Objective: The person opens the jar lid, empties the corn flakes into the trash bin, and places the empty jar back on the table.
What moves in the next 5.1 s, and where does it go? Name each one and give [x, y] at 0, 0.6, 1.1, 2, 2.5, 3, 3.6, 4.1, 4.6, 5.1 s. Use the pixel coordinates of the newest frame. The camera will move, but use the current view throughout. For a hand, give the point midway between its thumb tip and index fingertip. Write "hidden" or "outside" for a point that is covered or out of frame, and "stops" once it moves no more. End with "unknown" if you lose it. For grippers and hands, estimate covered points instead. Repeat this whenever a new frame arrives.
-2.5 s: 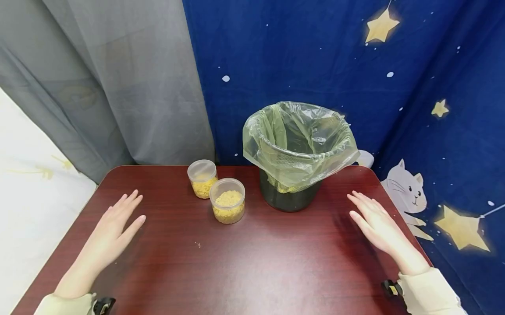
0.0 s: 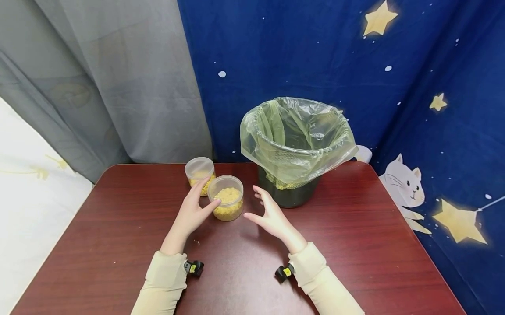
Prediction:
clear plastic jar of corn flakes: [226, 201] [226, 201] [226, 201] [227, 202] [230, 207] [236, 213] [245, 230] [252, 242] [253, 249] [255, 250]
round translucent jar lid: [226, 191] [226, 191] [226, 190] [226, 191] [230, 196] [237, 203] [245, 220] [252, 234] [253, 241] [255, 243]
left hand: [211, 188] [217, 190] [218, 191] [219, 192] [222, 196] [228, 205] [234, 223] [239, 237] [241, 244] [241, 245]
right hand: [245, 200] [237, 199] [232, 198] [231, 201] [234, 205] [241, 212] [250, 230] [257, 243] [259, 252] [260, 253]

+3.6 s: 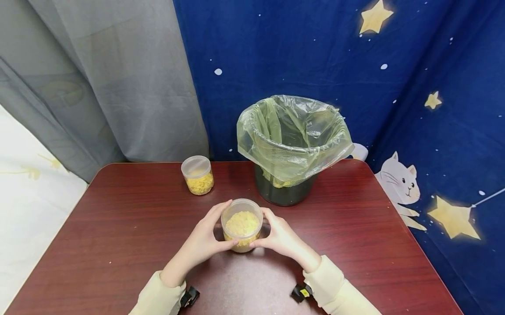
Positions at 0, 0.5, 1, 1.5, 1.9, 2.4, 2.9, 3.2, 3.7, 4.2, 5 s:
clear plastic jar of corn flakes: [242, 228] [249, 241] [251, 248] stops
round translucent jar lid: [241, 219] [249, 233] [251, 240] stops
left hand: [231, 222] [236, 235] [238, 243] [238, 244] [235, 244] [241, 246] [242, 247] [242, 247] stops
right hand: [247, 228] [254, 242] [256, 250] [257, 251] [257, 251] [260, 243] [247, 241] [243, 247] stops

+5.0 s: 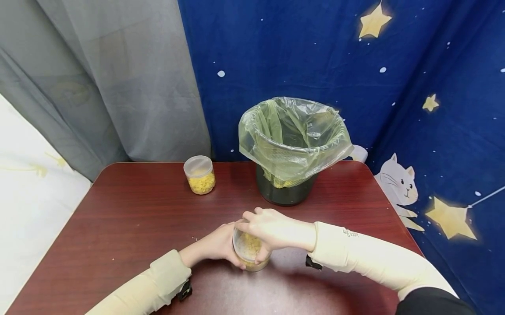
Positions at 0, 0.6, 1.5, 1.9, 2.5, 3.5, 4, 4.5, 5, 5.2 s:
right hand: [243, 245] [245, 251] [241, 247] [241, 248] [245, 249] [240, 256] [244, 247] [244, 248] stops

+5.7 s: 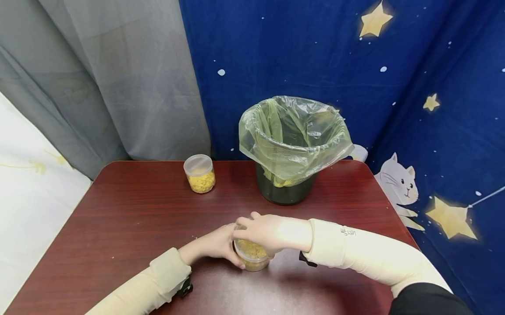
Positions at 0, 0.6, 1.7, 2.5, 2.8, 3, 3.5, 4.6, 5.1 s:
right hand: [246, 250] [238, 245] [244, 248] [245, 250] [245, 252] [243, 251] [235, 236] [243, 244] [242, 249]

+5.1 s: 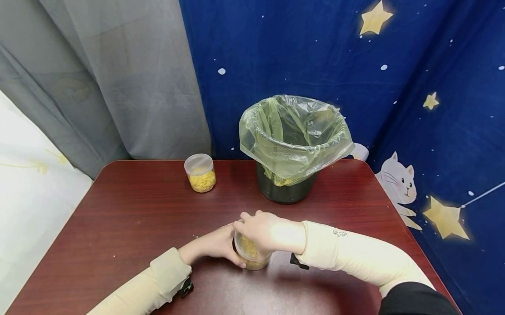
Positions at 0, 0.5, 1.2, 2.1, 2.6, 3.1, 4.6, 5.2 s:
round translucent jar lid: [254, 238] [254, 238] [254, 238] [254, 237] [253, 238] [254, 237] [262, 231] [277, 222]
right hand: [242, 248] [243, 250] [245, 250] [247, 250] [239, 246] [243, 243] [254, 234] [272, 222]

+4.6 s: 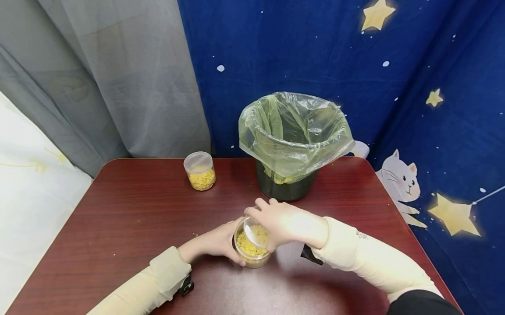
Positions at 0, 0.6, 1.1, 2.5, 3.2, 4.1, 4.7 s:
clear plastic jar of corn flakes: [253, 243] [254, 242] [254, 242] [254, 242] [251, 241] [242, 232] [237, 224]
round translucent jar lid: [261, 230] [277, 221] [294, 221] [309, 235] [311, 237] stops
left hand: [246, 244] [246, 244] [246, 244] [246, 244] [243, 243] [232, 233] [228, 224]
right hand: [254, 233] [272, 221] [286, 221] [299, 237] [299, 239] [301, 227] [328, 179]

